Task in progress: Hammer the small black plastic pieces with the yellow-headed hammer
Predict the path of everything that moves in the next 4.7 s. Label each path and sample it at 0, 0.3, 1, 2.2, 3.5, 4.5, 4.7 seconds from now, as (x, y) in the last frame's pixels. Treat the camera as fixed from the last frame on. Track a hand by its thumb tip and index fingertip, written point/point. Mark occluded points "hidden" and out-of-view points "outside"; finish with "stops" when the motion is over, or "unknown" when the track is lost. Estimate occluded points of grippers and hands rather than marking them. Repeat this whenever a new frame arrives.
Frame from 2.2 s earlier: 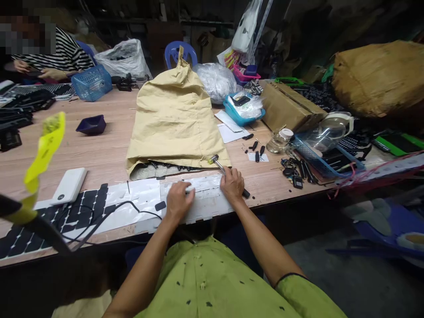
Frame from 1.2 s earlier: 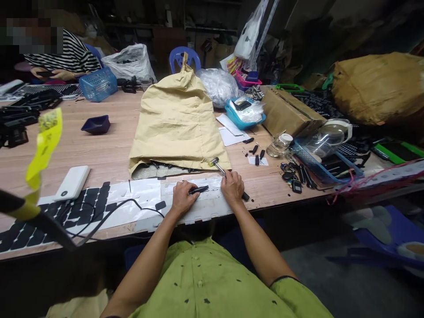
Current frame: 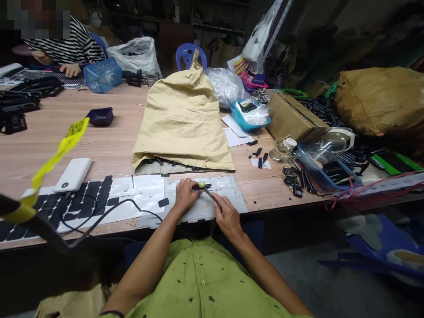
yellow-headed hammer: (211, 197) (229, 178) (224, 178) (222, 177) (217, 189) (231, 179) (232, 178)
small black plastic piece: (201, 187) (202, 187) (203, 219) hidden hidden hidden hidden
small black plastic piece: hidden hidden hidden (194, 164) (199, 186) stops
left hand: (199, 190)/(200, 187) (199, 188)/(200, 186) (198, 217)/(197, 220) (192, 167)/(191, 160) (198, 188)/(198, 186) stops
right hand: (217, 201)/(209, 191) (229, 183)/(224, 173) (227, 183)/(223, 174) (225, 182)/(221, 174) (222, 195)/(215, 185) (232, 184)/(227, 176) (234, 182)/(230, 174)

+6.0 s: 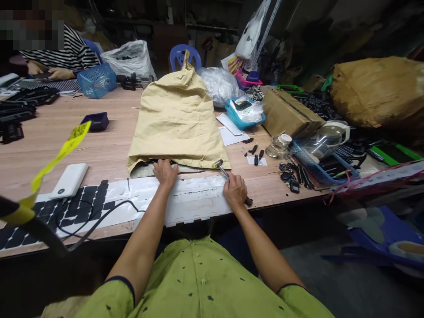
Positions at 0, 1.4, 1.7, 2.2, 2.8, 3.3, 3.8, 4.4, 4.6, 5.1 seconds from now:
yellow-headed hammer: (227, 176) (221, 187) (217, 193) (211, 196) (227, 175) (226, 176) (226, 177) (226, 176) (226, 176) (218, 184)
small black plastic piece: hidden (196, 186) (196, 186) (196, 186) (196, 187) (200, 222) hidden hidden hidden hidden
small black plastic piece: hidden hidden hidden hidden hidden hidden hidden (178, 177) (191, 184) (193, 184)
left hand: (174, 164)/(172, 162) (196, 187)/(196, 185) (196, 188)/(197, 185) (197, 188)/(198, 186) (195, 188)/(196, 187) (201, 236)/(205, 228) (153, 162)/(152, 162) (178, 179)/(177, 178) (191, 186)/(191, 184) (193, 187)/(193, 184)
right hand: (228, 181)/(226, 173) (224, 191)/(219, 182) (221, 199)/(214, 189) (216, 199)/(208, 190) (228, 179)/(225, 172) (227, 180)/(226, 172) (227, 180)/(225, 172) (226, 180)/(225, 172) (226, 180)/(224, 172) (222, 188)/(217, 180)

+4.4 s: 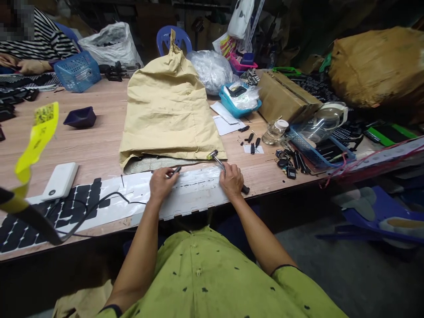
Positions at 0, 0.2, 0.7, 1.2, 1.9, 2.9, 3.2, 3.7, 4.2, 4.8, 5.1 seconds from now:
yellow-headed hammer: (223, 167) (222, 167) (215, 175) (209, 183) (223, 170) (222, 170) (221, 170) (222, 170) (219, 172) (210, 184) (204, 185)
small black plastic piece: (174, 171) (188, 178) (189, 178) (190, 179) (191, 180) hidden hidden hidden hidden hidden hidden
small black plastic piece: hidden hidden hidden hidden hidden hidden hidden (181, 174) (191, 178) stops
left hand: (174, 173)/(173, 172) (188, 180)/(188, 178) (190, 180)/(190, 177) (190, 180)/(191, 177) (191, 181)/(191, 179) (183, 187)/(184, 188) (162, 158)/(159, 156) (178, 177)/(177, 174) (189, 180)/(189, 177) stops
right hand: (223, 171)/(221, 164) (222, 171)/(221, 164) (219, 180)/(214, 172) (212, 188)/(204, 181) (225, 172)/(221, 167) (223, 173)/(220, 166) (223, 173)/(220, 167) (223, 173)/(220, 167) (221, 176)/(217, 168) (212, 188)/(205, 180) (208, 188)/(200, 181)

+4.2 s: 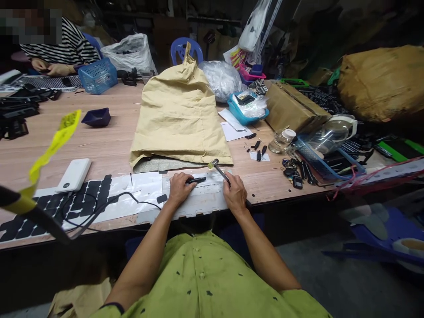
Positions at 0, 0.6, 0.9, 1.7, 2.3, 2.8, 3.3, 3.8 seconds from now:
yellow-headed hammer: (224, 177) (214, 188) (208, 188) (225, 172) stops
small black plastic piece: (196, 180) (197, 181) (198, 180) (197, 179) (199, 216) hidden hidden hidden
small black plastic piece: hidden hidden hidden hidden hidden hidden (185, 174) (197, 179)
left hand: (194, 182)/(194, 179) (195, 183)/(196, 180) (196, 183)/(195, 181) (194, 181)/(195, 181) (200, 215)/(203, 208) (151, 157)/(143, 157) (182, 176)/(182, 172) (194, 182)/(196, 178)
right hand: (225, 181)/(222, 172) (216, 192)/(210, 184) (212, 192)/(205, 184) (225, 175)/(222, 169) stops

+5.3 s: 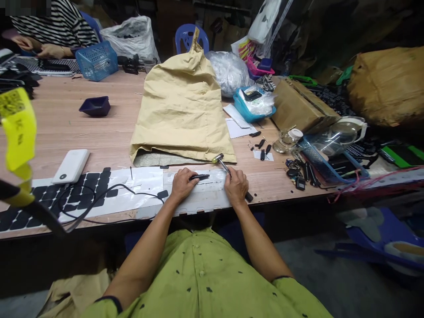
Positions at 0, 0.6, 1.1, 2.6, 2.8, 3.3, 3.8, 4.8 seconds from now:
yellow-headed hammer: (227, 170) (225, 171) (225, 171) (226, 169) (227, 169) (222, 182) (216, 186) (226, 172)
small black plastic piece: (199, 177) (205, 199) (197, 212) hidden hidden hidden hidden hidden
small black plastic piece: hidden hidden hidden (206, 167) (202, 175) stops
left hand: (196, 179)/(199, 176) (200, 199)/(202, 197) (201, 210)/(201, 209) (204, 169)/(206, 167) (198, 177)/(200, 174) (200, 178)/(200, 175) (200, 179)/(201, 175) (199, 175)/(201, 176)
right hand: (229, 175)/(226, 168) (225, 174)/(223, 167) (226, 174)/(223, 166) (227, 172)/(224, 165) (227, 173)/(224, 165) (226, 185)/(220, 179) (220, 190)/(213, 183) (227, 175)/(224, 168)

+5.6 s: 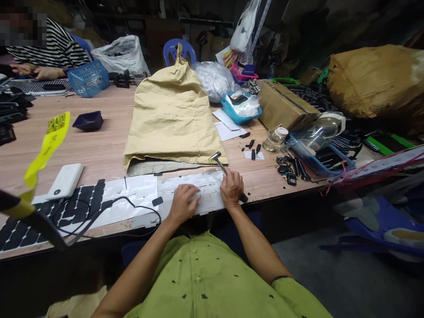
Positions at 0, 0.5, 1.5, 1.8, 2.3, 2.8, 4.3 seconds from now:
yellow-headed hammer: (225, 170) (224, 170) (223, 171) (222, 171) (222, 172) (215, 187) (224, 176)
small black plastic piece: hidden hidden (210, 167) (209, 167) (197, 178) (198, 178) (202, 211)
left hand: (196, 196)/(200, 192) (196, 163)/(199, 154) (211, 169)/(209, 162) (208, 169)/(207, 165) (196, 179)/(197, 176) (197, 180)/(198, 178) (200, 210)/(200, 208)
right hand: (225, 175)/(222, 168) (225, 174)/(222, 168) (223, 174)/(221, 168) (223, 174)/(220, 168) (224, 177)/(219, 170) (218, 191)/(212, 185) (224, 178)/(222, 173)

